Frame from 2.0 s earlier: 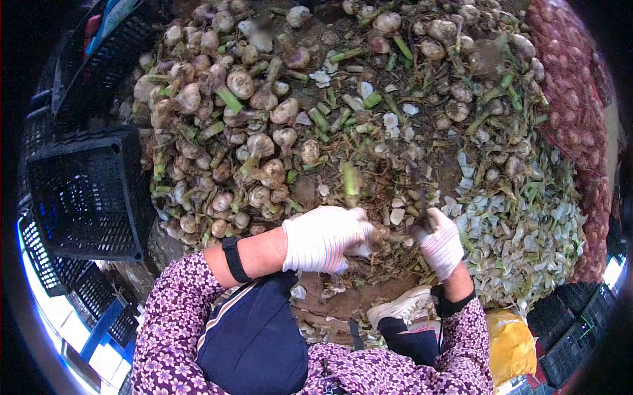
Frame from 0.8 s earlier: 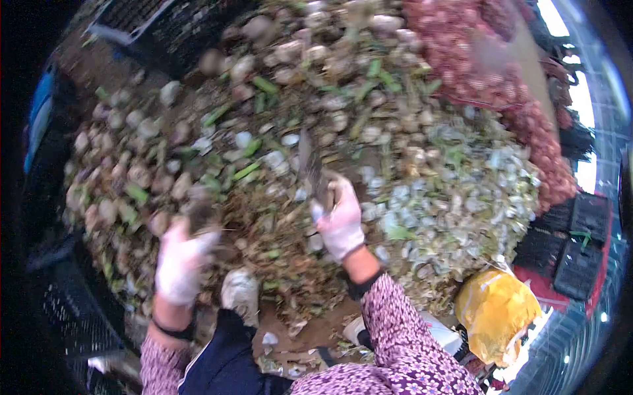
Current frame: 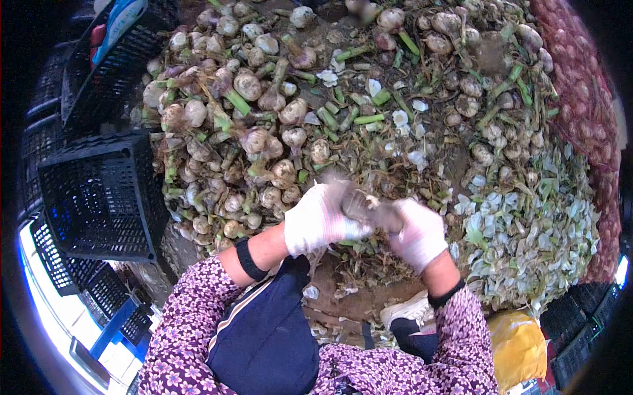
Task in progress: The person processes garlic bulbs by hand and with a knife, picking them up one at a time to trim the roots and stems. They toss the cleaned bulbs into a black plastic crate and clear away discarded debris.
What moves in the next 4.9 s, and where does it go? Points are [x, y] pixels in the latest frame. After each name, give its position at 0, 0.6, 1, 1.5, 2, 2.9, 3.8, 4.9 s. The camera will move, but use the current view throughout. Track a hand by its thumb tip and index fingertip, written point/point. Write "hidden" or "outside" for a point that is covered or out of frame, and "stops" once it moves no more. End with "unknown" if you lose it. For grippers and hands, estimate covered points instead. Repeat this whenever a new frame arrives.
cleaver knife: [361, 205] [353, 227] [422, 220] [491, 169] [369, 186] [417, 186] [495, 131] [391, 197]
garlic bulb: [358, 202] [360, 206] [364, 229] hidden hidden hidden hidden hidden
garlic bulb: hidden hidden hidden hidden [349, 175] [362, 232] hidden hidden
left hand: [368, 231]/[367, 205] [367, 240]/[367, 205] [361, 250]/[381, 228] [202, 122]/[185, 91] [363, 200]/[369, 181] [362, 265]/[374, 213] [261, 135]/[246, 104] [373, 245]/[373, 218]
right hand: [399, 219]/[398, 207] [391, 237]/[392, 225] [417, 224]/[417, 215] [475, 179]/[488, 171] [364, 202]/[375, 187] [426, 210]/[428, 199] [484, 160]/[495, 161] [425, 229]/[424, 214]

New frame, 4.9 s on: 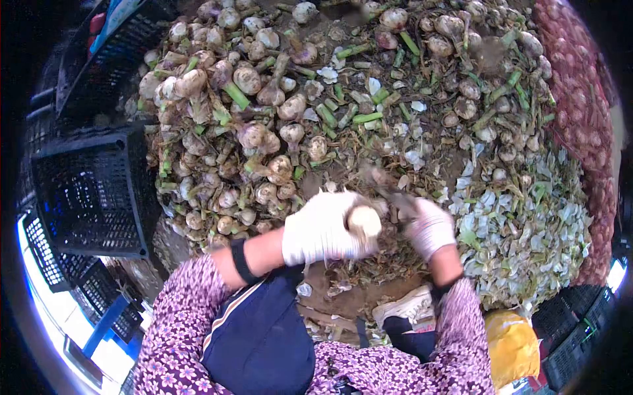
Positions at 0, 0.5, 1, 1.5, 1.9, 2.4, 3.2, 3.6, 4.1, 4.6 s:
cleaver knife: [388, 193] [410, 221] [516, 187] [376, 192] [352, 200] [392, 205] [388, 185] [525, 185] [459, 188] [403, 198]
garlic bulb: [363, 222] [354, 182] hidden hidden hidden hidden hidden hidden hidden hidden
garlic bulb: hidden hidden [483, 175] [356, 175] [359, 185] [368, 202] [363, 214] hidden hidden hidden
garlic bulb: hidden hidden hidden hidden hidden hidden hidden hidden [405, 148] [379, 169]
left hand: [373, 239]/[373, 211] [344, 191]/[358, 179] [324, 151]/[317, 117] [360, 210]/[366, 179] [365, 217]/[368, 180] [377, 235]/[382, 193] [361, 226]/[364, 220] [193, 108]/[189, 77] [403, 177]/[405, 164] [383, 201]/[386, 178]
right hand: [421, 224]/[420, 209] [415, 226]/[416, 216] [504, 191]/[507, 184] [380, 216]/[385, 204] [388, 218]/[388, 205] [410, 224]/[411, 211] [414, 216]/[411, 206] [512, 193]/[519, 192] [403, 206]/[406, 205] [422, 221]/[424, 205]

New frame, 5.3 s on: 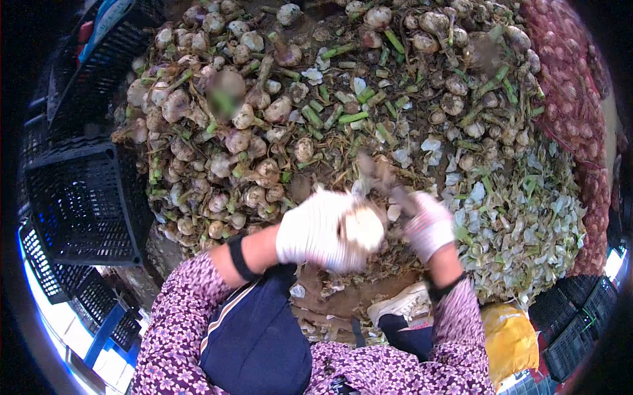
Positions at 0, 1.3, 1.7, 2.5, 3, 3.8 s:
cleaver knife: [388, 186] [386, 148] [321, 211] [391, 212] [489, 157] [333, 216]
garlic bulb: hidden [330, 190] [323, 188] [345, 209] hidden hidden
garlic bulb: hidden hidden hidden hidden [469, 164] [346, 193]
left hand: [363, 264]/[375, 230] [346, 213]/[346, 168] [330, 217]/[332, 186] [335, 230]/[349, 213] [171, 124]/[152, 91] [349, 203]/[358, 189]
right hand: [412, 217]/[411, 206] [356, 201]/[364, 194] [360, 225]/[363, 217] [381, 216]/[385, 206] [468, 167]/[478, 168] [373, 233]/[376, 221]

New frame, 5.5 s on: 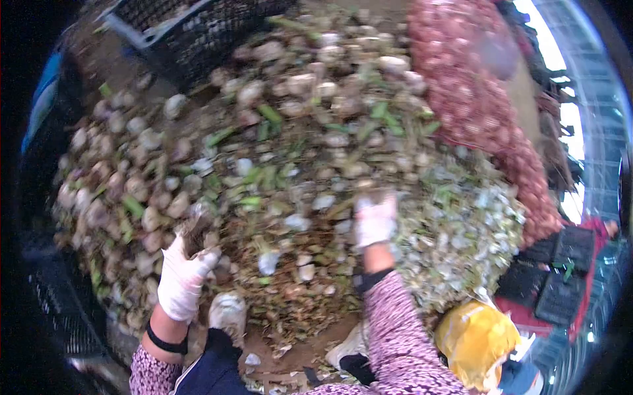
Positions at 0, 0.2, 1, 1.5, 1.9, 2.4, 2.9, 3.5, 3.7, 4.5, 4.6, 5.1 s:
cleaver knife: [374, 194] [276, 244] [250, 284] [320, 256] [257, 292] [316, 266] [342, 245] [364, 196] [302, 239] [317, 233] [349, 192] [294, 143]
garlic bulb: hidden [296, 234] [249, 265] [259, 287] [251, 276] [259, 303] hidden hidden hidden hidden hidden hidden
garlic bulb: hidden hidden hidden hidden hidden hidden hidden [319, 227] [275, 273] [244, 303] [239, 299] [237, 279]
left hand: [213, 253]/[201, 218] [259, 270]/[259, 236] [252, 282]/[253, 256] [271, 320]/[267, 279] [261, 313]/[258, 271] [262, 321]/[267, 287] [148, 254]/[146, 242] [245, 289]/[256, 245] [256, 303]/[273, 258] [254, 325]/[248, 282] [251, 320]/[246, 282] [248, 295]/[245, 268]
right hand: [362, 197]/[371, 187] [293, 248]/[297, 230] [286, 296]/[283, 286] [320, 271]/[318, 261] [287, 303]/[284, 290] [306, 274]/[307, 267] [334, 250]/[340, 237] [326, 230]/[326, 225] [281, 279]/[277, 283] [303, 254]/[309, 243] [333, 220]/[342, 211] [318, 171]/[321, 164]

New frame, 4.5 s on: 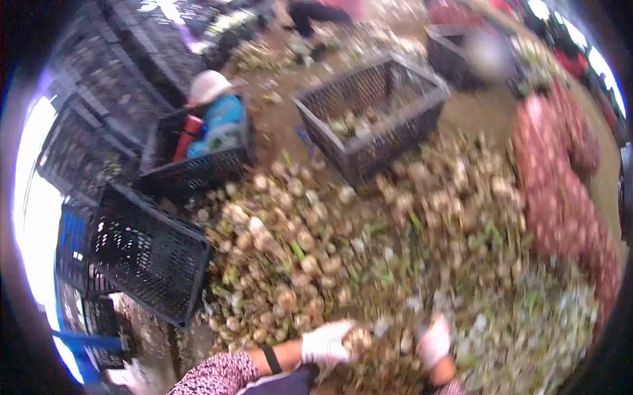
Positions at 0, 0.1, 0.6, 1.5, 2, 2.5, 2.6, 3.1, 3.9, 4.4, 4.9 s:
cleaver knife: [427, 311] [457, 286] [427, 245] [484, 297] [482, 302] [481, 307] stops
garlic bulb: [357, 341] [354, 337] [360, 323] [364, 320] [366, 315] [362, 312] [362, 312] [366, 305] [368, 309] [353, 318] [345, 317]
left hand: [356, 357]/[367, 329] [357, 353]/[364, 329] [365, 335]/[368, 320] [369, 331]/[369, 317] [372, 325]/[370, 312] [366, 322]/[366, 311] [366, 322]/[367, 311] [371, 317]/[362, 303] [370, 321]/[361, 306] [360, 329]/[349, 304] [352, 326]/[338, 301]
right hand: [414, 321]/[419, 316] [441, 304]/[449, 300] [440, 267]/[443, 263] [482, 305]/[495, 294] [471, 250]/[470, 250] [435, 282]/[440, 270] [427, 280]/[434, 267] [457, 317]/[462, 310] [395, 257]/[402, 241] [372, 294]/[374, 288] [355, 289]/[353, 274]

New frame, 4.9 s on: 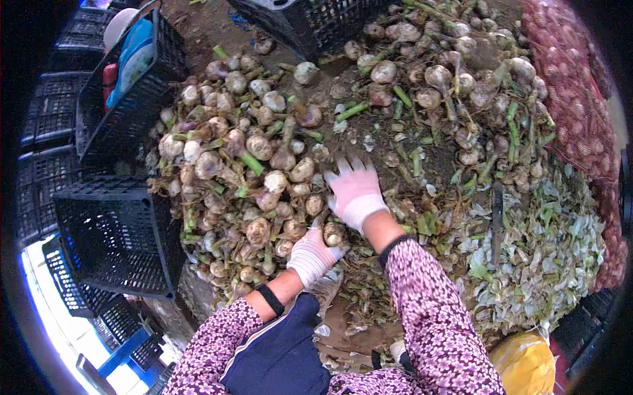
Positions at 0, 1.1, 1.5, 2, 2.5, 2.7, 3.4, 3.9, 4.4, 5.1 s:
cleaver knife: [497, 222] [497, 222] [497, 222] [497, 222] [497, 222] [497, 222] [497, 222] [495, 221] [494, 220] [468, 259]
garlic bulb: [334, 234] [354, 218] [353, 215] [351, 215] [352, 216] [357, 214] [356, 214] [356, 215] [364, 221] [373, 250]
pale garlic bulb: hidden hidden hidden hidden hidden [489, 181] [477, 220] outside hidden hidden
garlic bulb with stalk: hidden hidden [496, 147] [432, 169] [432, 160] stops
left hand: [345, 245]/[322, 213] [361, 234]/[348, 202] [365, 229]/[350, 200] [359, 227]/[349, 199] [364, 231]/[349, 200] [371, 230]/[353, 198] [364, 231]/[352, 200] [367, 230]/[353, 199] [357, 238]/[353, 198] [379, 278]/[383, 243]
right hand: [339, 198]/[334, 177] [458, 146]/[479, 126] [461, 202]/[475, 177] [476, 183]/[480, 167] [490, 165]/[501, 161] [487, 180]/[494, 176] [471, 228]/[472, 205] [513, 57]/[484, 35] [477, 256]/[494, 245] [461, 268]/[472, 254]

